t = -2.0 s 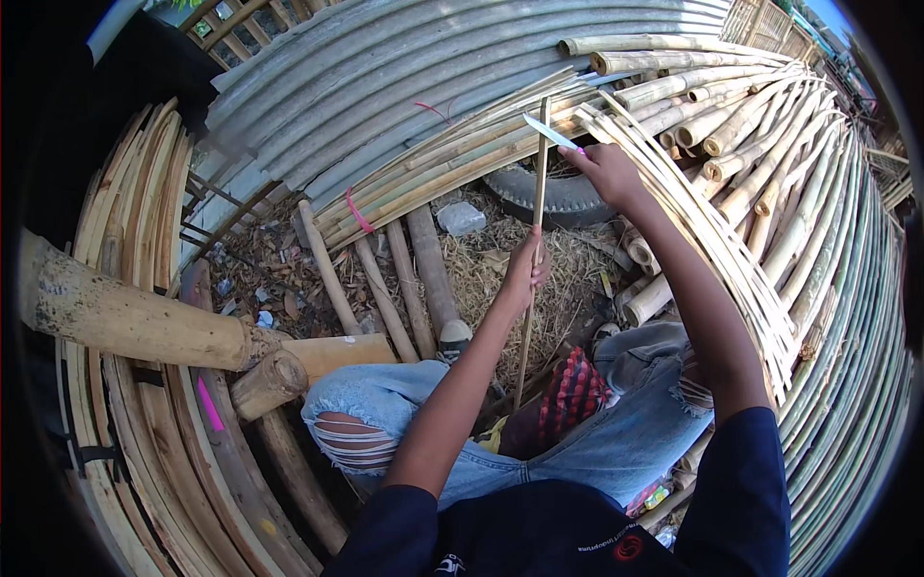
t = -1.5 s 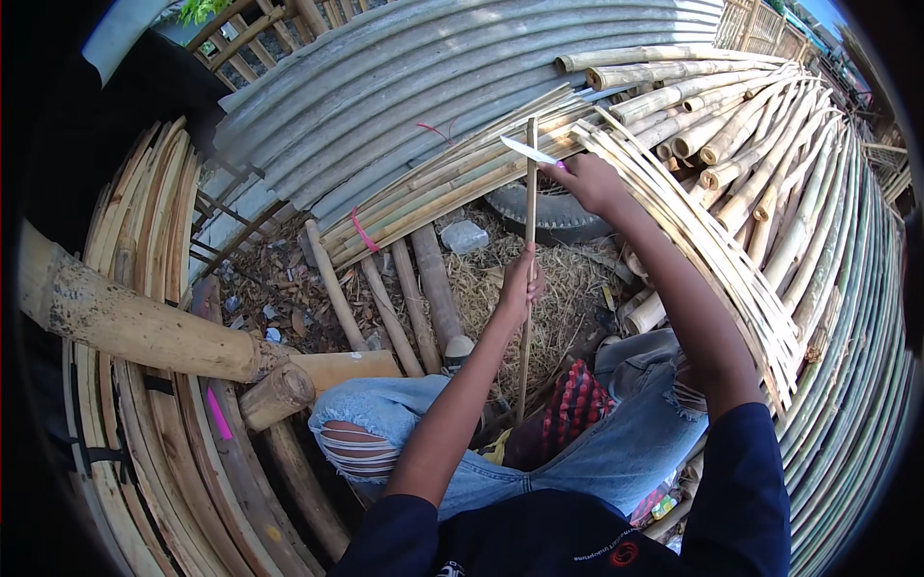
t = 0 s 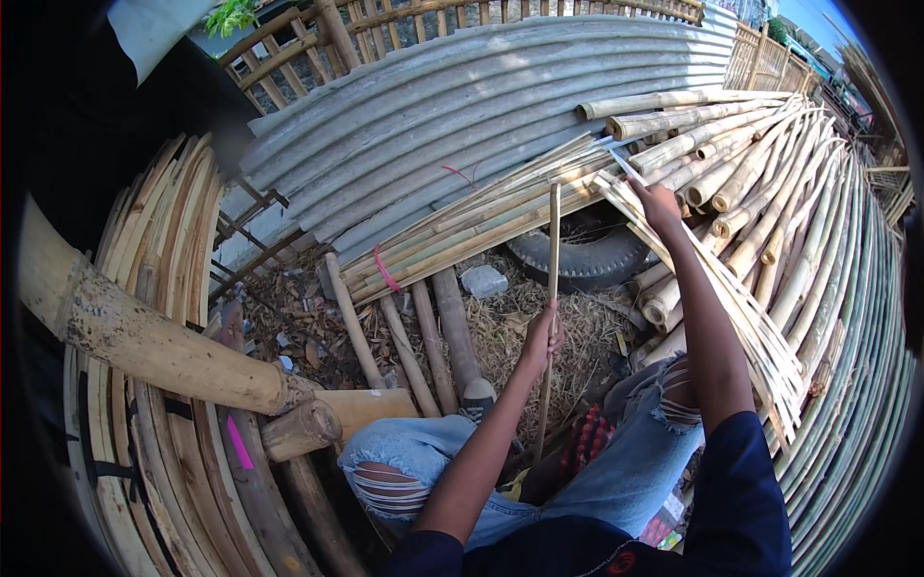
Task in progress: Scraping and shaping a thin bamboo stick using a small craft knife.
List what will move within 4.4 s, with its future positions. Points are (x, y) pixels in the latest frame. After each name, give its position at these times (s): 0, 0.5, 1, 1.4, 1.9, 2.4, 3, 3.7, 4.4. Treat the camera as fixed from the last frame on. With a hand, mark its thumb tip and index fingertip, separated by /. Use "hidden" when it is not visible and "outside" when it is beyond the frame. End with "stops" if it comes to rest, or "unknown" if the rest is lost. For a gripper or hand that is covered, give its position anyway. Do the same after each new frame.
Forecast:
small knife with pink handle: (632, 173) (556, 270) (556, 249) (558, 249) (548, 290) (593, 212) (579, 216) (570, 214) (574, 234)
right hand: (627, 178)/(642, 204) (561, 276)/(590, 275) (561, 246)/(591, 254) (562, 258)/(594, 261) (554, 289)/(585, 281) (597, 218)/(619, 238) (582, 225)/(608, 240) (570, 220)/(594, 242) (578, 243)/(608, 254)

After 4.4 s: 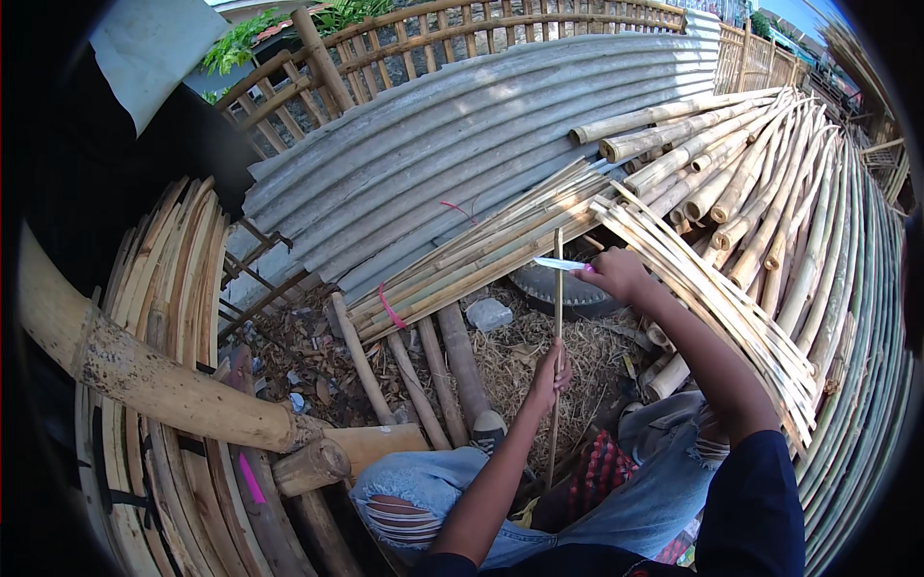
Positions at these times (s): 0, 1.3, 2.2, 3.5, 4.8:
small knife with pink handle: (572, 267) (588, 230) (590, 246) (572, 282) (573, 276)
right hand: (576, 275)/(607, 283) (588, 239)/(609, 252) (591, 247)/(618, 267) (576, 288)/(608, 289) (579, 282)/(606, 287)

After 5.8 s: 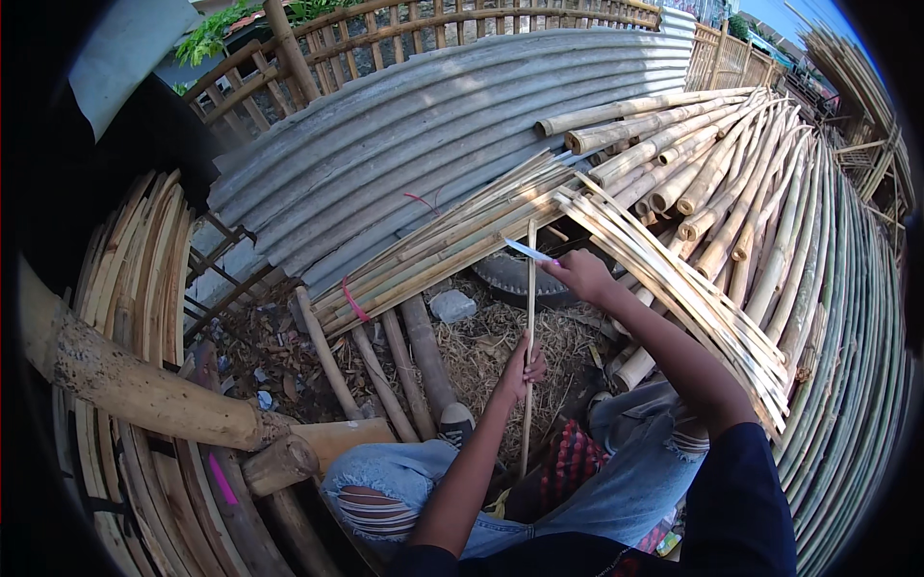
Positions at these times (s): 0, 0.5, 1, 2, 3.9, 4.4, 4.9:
small knife with pink handle: (540, 257) (531, 280) (570, 215) (545, 239) (545, 236) (554, 231) (544, 262)
right hand: (540, 277)/(568, 285) (540, 278)/(572, 284) (561, 220)/(584, 244) (540, 265)/(571, 277) (540, 261)/(571, 272) (563, 245)/(581, 264) (545, 283)/(574, 291)

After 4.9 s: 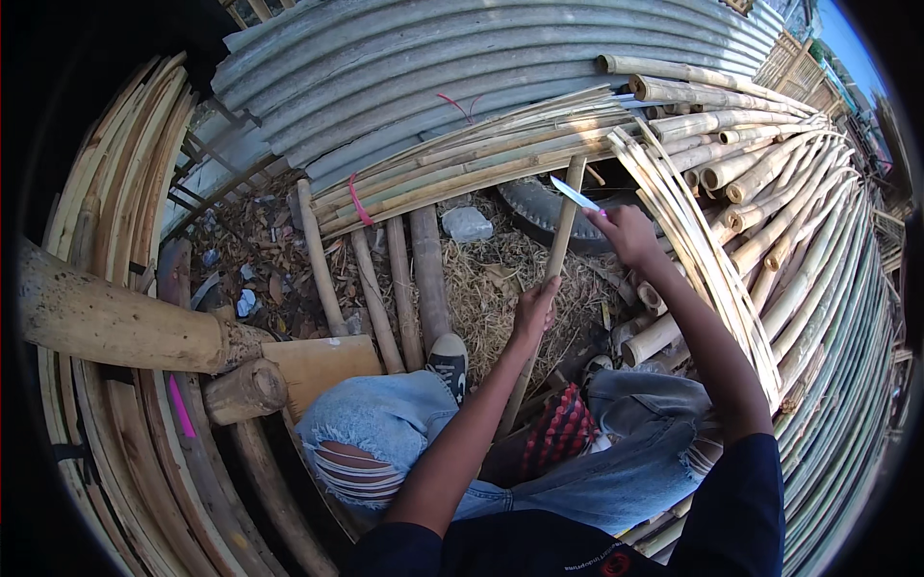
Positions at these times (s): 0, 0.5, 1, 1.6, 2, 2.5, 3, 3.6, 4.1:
small knife with pink handle: (585, 202) (572, 231) (589, 160) (590, 209) (649, 161) (569, 246) (599, 200) (662, 131) (592, 207)
right hand: (581, 226)/(609, 243) (580, 223)/(610, 243) (587, 175)/(612, 204) (600, 224)/(619, 223) (638, 176)/(656, 187) (589, 240)/(598, 239) (602, 225)/(612, 229) (656, 148)/(664, 159) (610, 222)/(622, 230)

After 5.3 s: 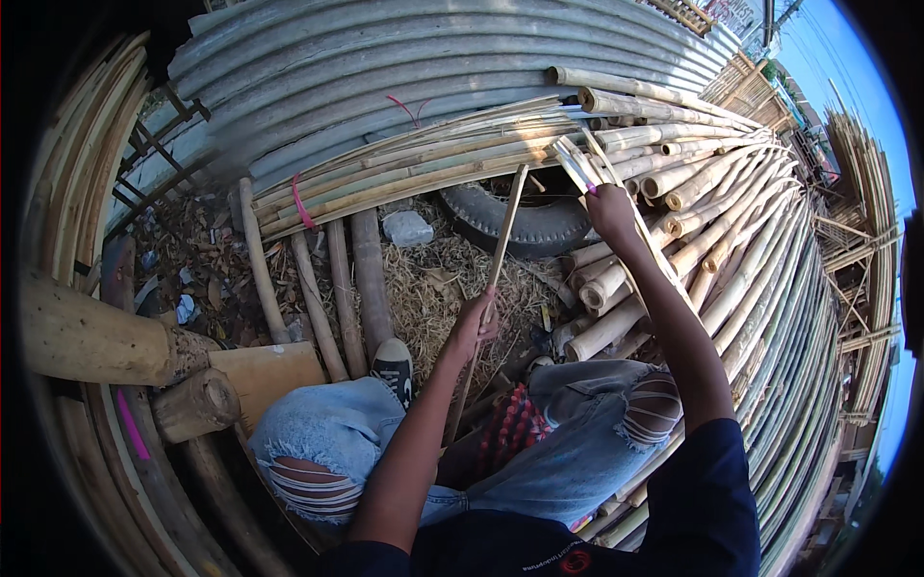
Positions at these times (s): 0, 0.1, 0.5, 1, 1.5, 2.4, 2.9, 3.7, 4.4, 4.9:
thin bamboo strip: (488, 303) (474, 309) (468, 302) (460, 301) (476, 305) (496, 155) (526, 135) (630, 90) outside (716, 145)
small knife with pink handle: (585, 179) (563, 203) (487, 235) (489, 216) (610, 125) (601, 214) (592, 209) (735, 84) (631, 44) hidden
left hand: (487, 289)/(488, 314) (478, 289)/(478, 318) (462, 282)/(465, 316) (453, 282)/(458, 318) (467, 281)/(470, 316) outside outside (628, 57)/(628, 92) unknown
right hand: (585, 195)/(592, 208) (563, 220)/(571, 230) (513, 240)/(524, 244) (511, 242)/(518, 243) (612, 146)/(610, 154) (606, 234)/(612, 237) (594, 223)/(605, 230) (680, 80)/(693, 107) (543, 109)/(584, 128) unknown

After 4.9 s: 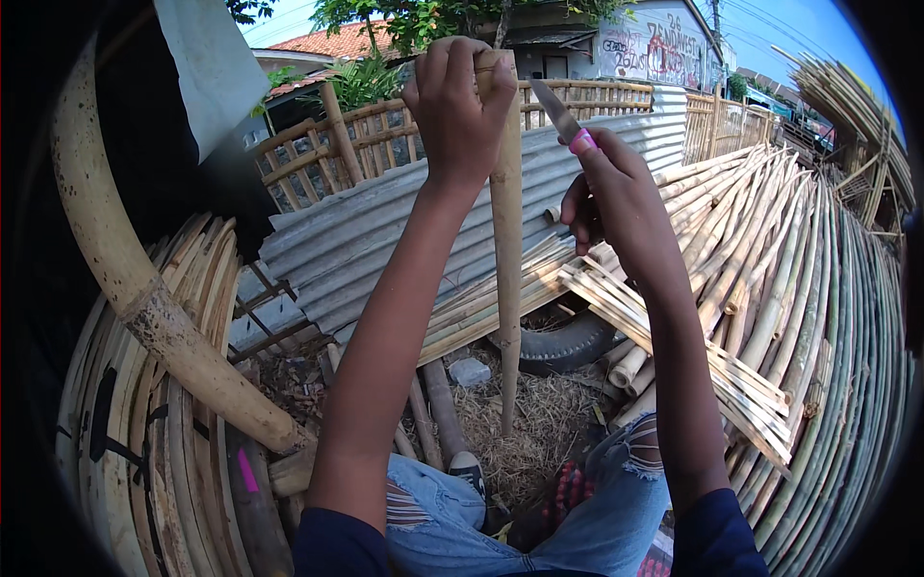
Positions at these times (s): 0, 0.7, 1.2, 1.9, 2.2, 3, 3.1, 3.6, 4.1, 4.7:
thin bamboo strip: (508, 252) (542, 254) (536, 259) (540, 270) (538, 271) (533, 279) (528, 275) (528, 265) (535, 268) (560, 262)
small knife with pink handle: (569, 127) (586, 190) (578, 221) (585, 157) (585, 156) (544, 347) (547, 292) (572, 213) (582, 256) (569, 272)
left hand: (506, 63)/(483, 59) (559, 67)/(539, 59) (548, 71)/(531, 63) (538, 63)/(524, 55) (533, 63)/(525, 58) (531, 59)/(513, 52) (536, 63)/(516, 53) (509, 48)/(508, 53) (514, 44)/(520, 55) (547, 50)/(548, 46)
right hand: (583, 141)/(566, 149) (592, 194)/(586, 166) (589, 242)/(583, 211) (586, 198)/(587, 168) (590, 183)/(587, 150) (543, 354)/(543, 333) (547, 309)/(547, 279) (576, 241)/(578, 192) (581, 280)/(581, 239) (575, 294)/(572, 274)

